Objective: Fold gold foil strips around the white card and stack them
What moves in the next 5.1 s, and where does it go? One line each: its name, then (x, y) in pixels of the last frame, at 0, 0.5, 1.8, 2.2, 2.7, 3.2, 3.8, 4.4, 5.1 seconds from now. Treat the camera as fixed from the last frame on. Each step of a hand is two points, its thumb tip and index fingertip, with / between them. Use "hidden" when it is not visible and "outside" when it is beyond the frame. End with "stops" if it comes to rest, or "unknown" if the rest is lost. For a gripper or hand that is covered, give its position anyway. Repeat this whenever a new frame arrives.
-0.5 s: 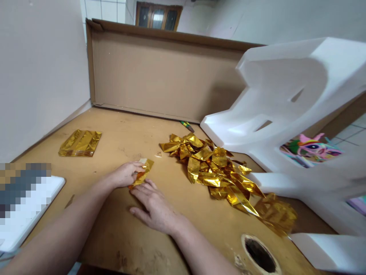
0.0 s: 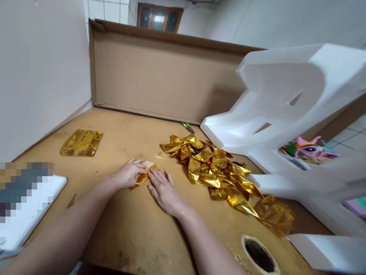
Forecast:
gold foil paper with white backing: (145, 173) (151, 167) stops
left hand: (140, 174)/(150, 175) (153, 187)/(156, 174) (148, 195)/(144, 168) (149, 195)/(144, 168) (159, 199)/(154, 173) (141, 186)/(141, 168) (140, 186)/(143, 170) (141, 175)/(146, 173) (141, 178)/(144, 176)
right hand: (149, 185)/(147, 172) (153, 181)/(154, 171) (141, 180)/(145, 167) (151, 178)/(156, 166) (154, 180)/(157, 167) (154, 180)/(158, 167) (146, 182)/(148, 169) (151, 182)/(153, 168) (159, 180)/(162, 168)

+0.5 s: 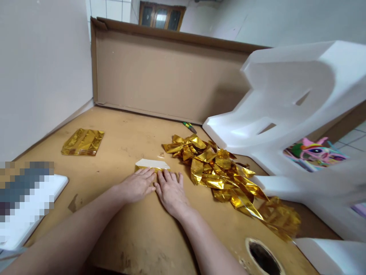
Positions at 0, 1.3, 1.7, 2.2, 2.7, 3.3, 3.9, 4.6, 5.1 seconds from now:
left hand: (155, 187)/(157, 174) (150, 196)/(145, 169) (150, 196)/(146, 168) (161, 200)/(155, 173) (142, 187)/(142, 168) (141, 186)/(145, 170) (143, 176)/(148, 173) (142, 179)/(145, 176) (141, 178)/(145, 177)
right hand: (155, 181)/(156, 171) (143, 180)/(147, 167) (152, 179)/(157, 166) (156, 181)/(158, 167) (156, 181)/(159, 167) (148, 182)/(150, 169) (153, 182)/(154, 169) (160, 180)/(164, 168) (150, 183)/(151, 172)

